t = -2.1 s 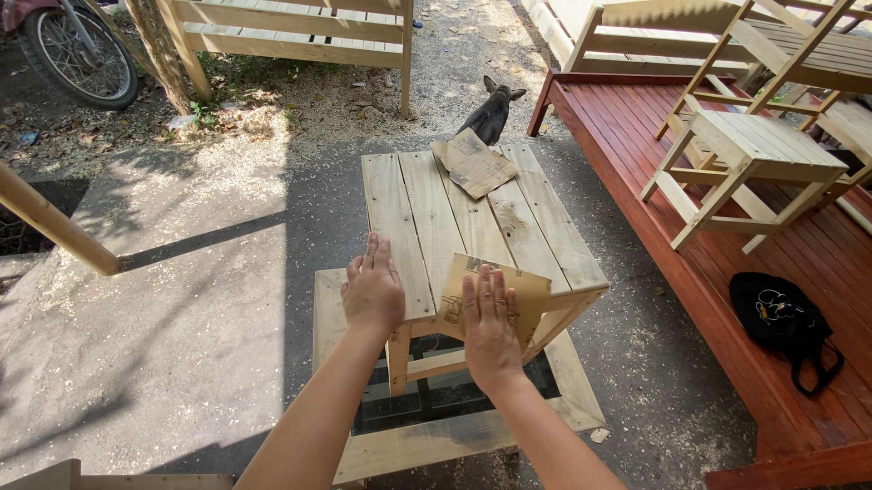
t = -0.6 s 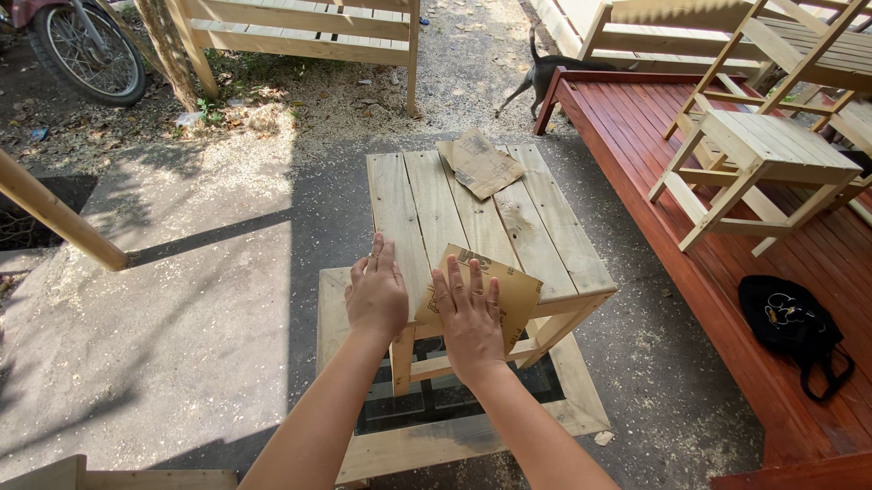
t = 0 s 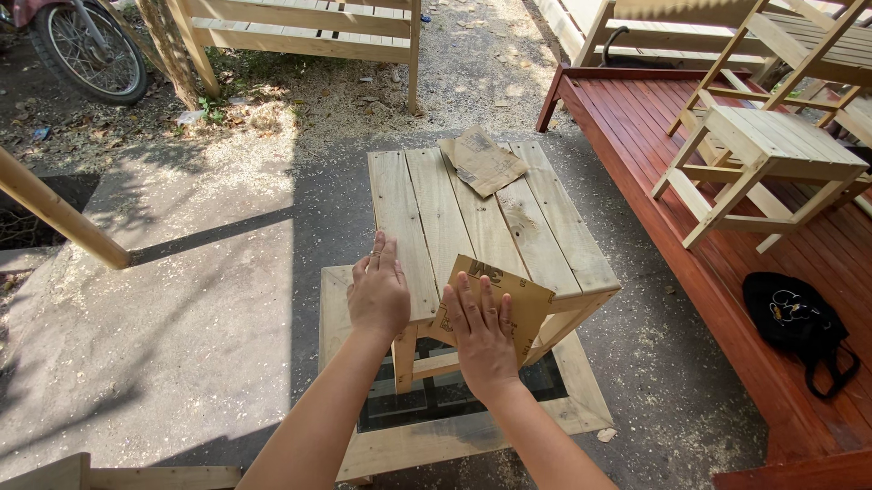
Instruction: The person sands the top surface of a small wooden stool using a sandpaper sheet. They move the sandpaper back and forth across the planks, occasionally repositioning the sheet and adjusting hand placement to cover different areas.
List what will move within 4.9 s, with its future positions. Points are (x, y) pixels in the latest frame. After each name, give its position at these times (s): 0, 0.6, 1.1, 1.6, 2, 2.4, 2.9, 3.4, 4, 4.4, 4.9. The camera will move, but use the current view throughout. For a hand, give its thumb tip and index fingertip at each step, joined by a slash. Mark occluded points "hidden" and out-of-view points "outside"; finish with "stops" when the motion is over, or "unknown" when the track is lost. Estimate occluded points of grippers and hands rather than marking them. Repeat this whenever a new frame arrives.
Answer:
tan sandpaper sheet: (490, 309) (507, 314) (520, 295) (520, 313) (489, 313) (463, 304) (461, 296) (514, 291) (445, 322) (484, 302) (470, 309)
left hand: (396, 263)/(389, 239) (396, 264)/(391, 240) (395, 265)/(390, 241) (394, 266)/(390, 241) (396, 265)/(392, 238) (387, 263)/(395, 234) (426, 336)/(433, 277) (366, 316)/(408, 263) (375, 298)/(410, 253) stops
right hand: (467, 327)/(448, 282) (482, 325)/(463, 283) (506, 323)/(483, 280) (504, 325)/(487, 279) (457, 332)/(444, 287) (424, 331)/(405, 289) (446, 328)/(444, 277) (502, 312)/(491, 264) (430, 338)/(426, 295) (473, 324)/(472, 272) (450, 318)/(441, 273)

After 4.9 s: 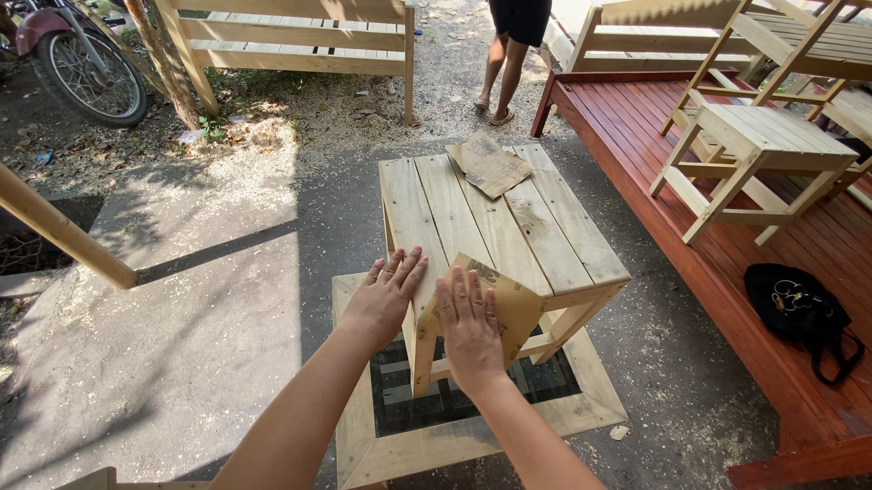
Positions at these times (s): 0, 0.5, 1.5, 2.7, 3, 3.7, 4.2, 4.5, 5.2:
tan sandpaper sheet: (481, 310) (514, 305) (464, 317) (468, 314) (565, 293) (574, 293) (476, 314) (558, 295) (517, 302)
right hand: (461, 321)/(451, 276) (475, 320)/(461, 278) (447, 329)/(425, 285) (445, 329)/(431, 284) (549, 299)/(540, 254) (554, 302)/(548, 254) (451, 331)/(444, 287) (538, 298)/(541, 254) (497, 310)/(486, 263)

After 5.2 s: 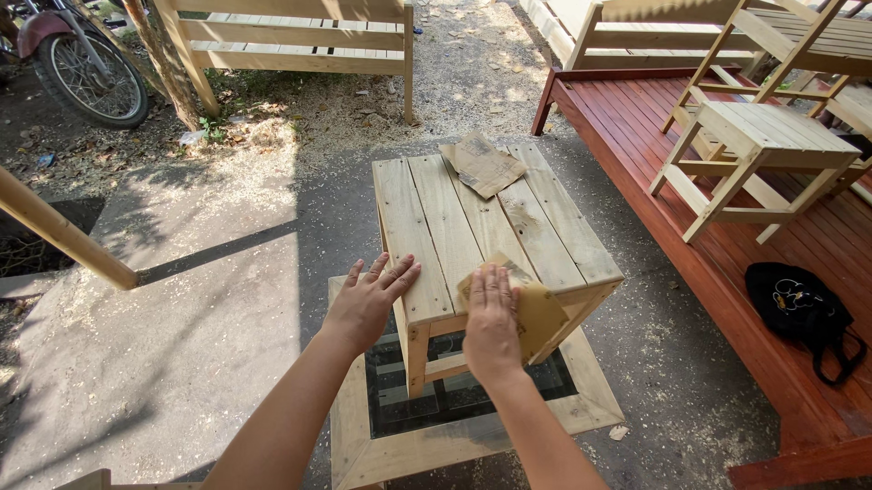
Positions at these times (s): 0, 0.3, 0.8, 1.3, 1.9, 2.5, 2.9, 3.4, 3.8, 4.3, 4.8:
tan sandpaper sheet: (511, 305) (488, 310) (528, 298) (512, 298) (528, 293) (521, 292) (442, 311) (536, 291) (548, 289) (459, 319) (497, 305)
left hand: (377, 298)/(418, 266) (375, 301)/(418, 267) (372, 301)/(418, 265) (366, 299)/(419, 266) (369, 298)/(419, 267) (370, 298)/(418, 266) (377, 307)/(416, 267) (371, 300)/(419, 265) (363, 301)/(415, 268) (416, 284)/(415, 253) (417, 284)/(417, 253)
right hand: (491, 313)/(479, 266) (472, 332)/(455, 286) (511, 314)/(502, 269) (496, 316)/(490, 272) (509, 306)/(507, 265) (503, 301)/(499, 264) (418, 337)/(406, 294) (517, 303)/(512, 259) (538, 298)/(525, 256) (441, 341)/(427, 297) (482, 322)/(470, 276)

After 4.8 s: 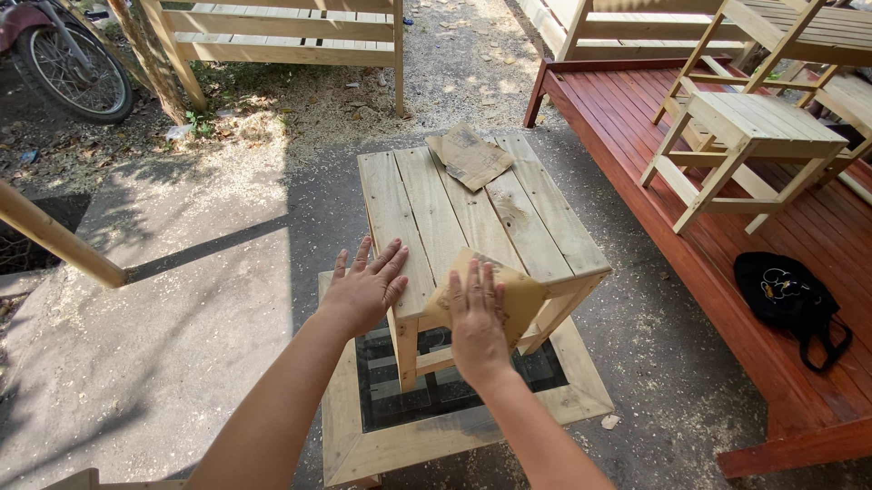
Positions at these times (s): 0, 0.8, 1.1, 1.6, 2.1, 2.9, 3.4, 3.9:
tan sandpaper sheet: (485, 301) (439, 322) (596, 272) (490, 299) (439, 323) (452, 294) (459, 261) (458, 230)
left hand: (404, 281)/(404, 249) (401, 280)/(404, 248) (401, 281)/(403, 251) (398, 281)/(403, 251) (399, 278)/(404, 249) (393, 271)/(396, 242) (388, 263)/(390, 234) (391, 262)/(392, 232)
right hand: (471, 317)/(458, 272) (414, 345)/(402, 298) (579, 278)/(570, 236) (482, 317)/(462, 277) (424, 339)/(411, 295) (447, 326)/(421, 279) (437, 291)/(428, 242) (421, 248)/(423, 215)

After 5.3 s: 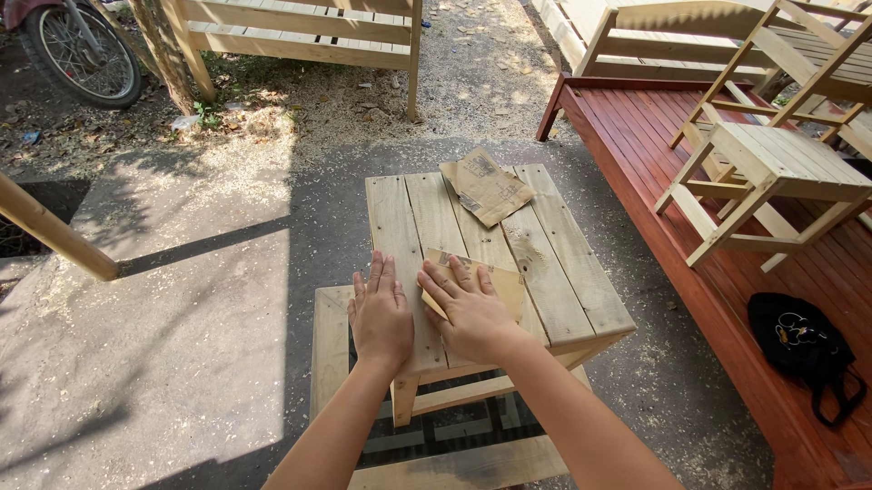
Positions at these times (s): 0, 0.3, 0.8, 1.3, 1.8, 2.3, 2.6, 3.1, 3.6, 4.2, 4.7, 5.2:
tan sandpaper sheet: (473, 289) (491, 326) (477, 321) (470, 273) (464, 259) (484, 331) (472, 279) (476, 288) (481, 306) (482, 329) (466, 276) (463, 267)
right hand: (429, 314)/(422, 274) (446, 352)/(439, 308) (444, 355)/(422, 313) (421, 288)/(419, 250) (412, 268)/(416, 231) (432, 363)/(428, 310) (414, 279)/(420, 239) (426, 302)/(414, 277) (440, 340)/(434, 299) (441, 357)/(430, 317) (435, 303)/(415, 273) (411, 277)/(407, 241)

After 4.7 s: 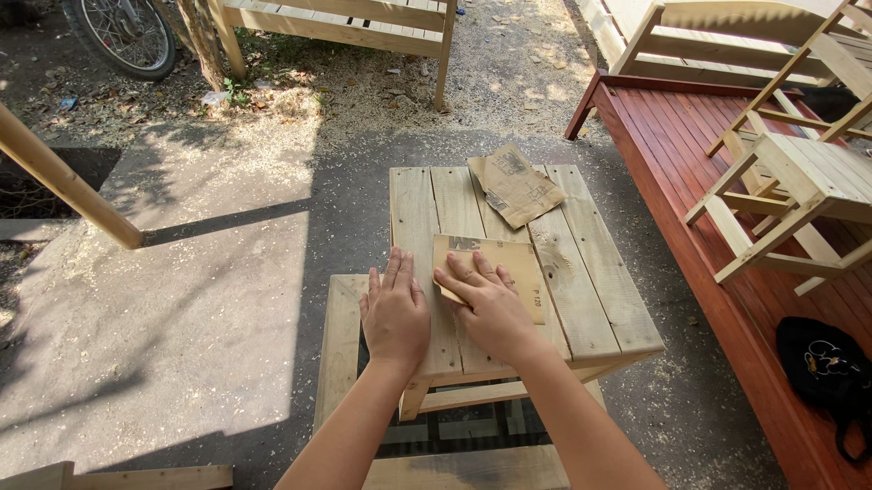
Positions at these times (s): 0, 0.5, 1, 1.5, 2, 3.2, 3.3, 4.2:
tan sandpaper sheet: (488, 279) (485, 269) (492, 276) (511, 344) (508, 303) (500, 276) (498, 277) (518, 275)
left hand: (414, 282)/(407, 255) (415, 284)/(408, 255) (414, 284)/(406, 255) (414, 285)/(406, 255) (412, 285)/(403, 255) (487, 313)/(493, 309) (493, 318)/(500, 314) (446, 288)/(430, 256)
right hand: (454, 304)/(435, 271) (431, 275)/(430, 237) (439, 277)/(441, 242) (459, 356)/(456, 307) (464, 320)/(459, 283) (484, 321)/(460, 256) (481, 340)/(463, 270) (470, 278)/(464, 244)

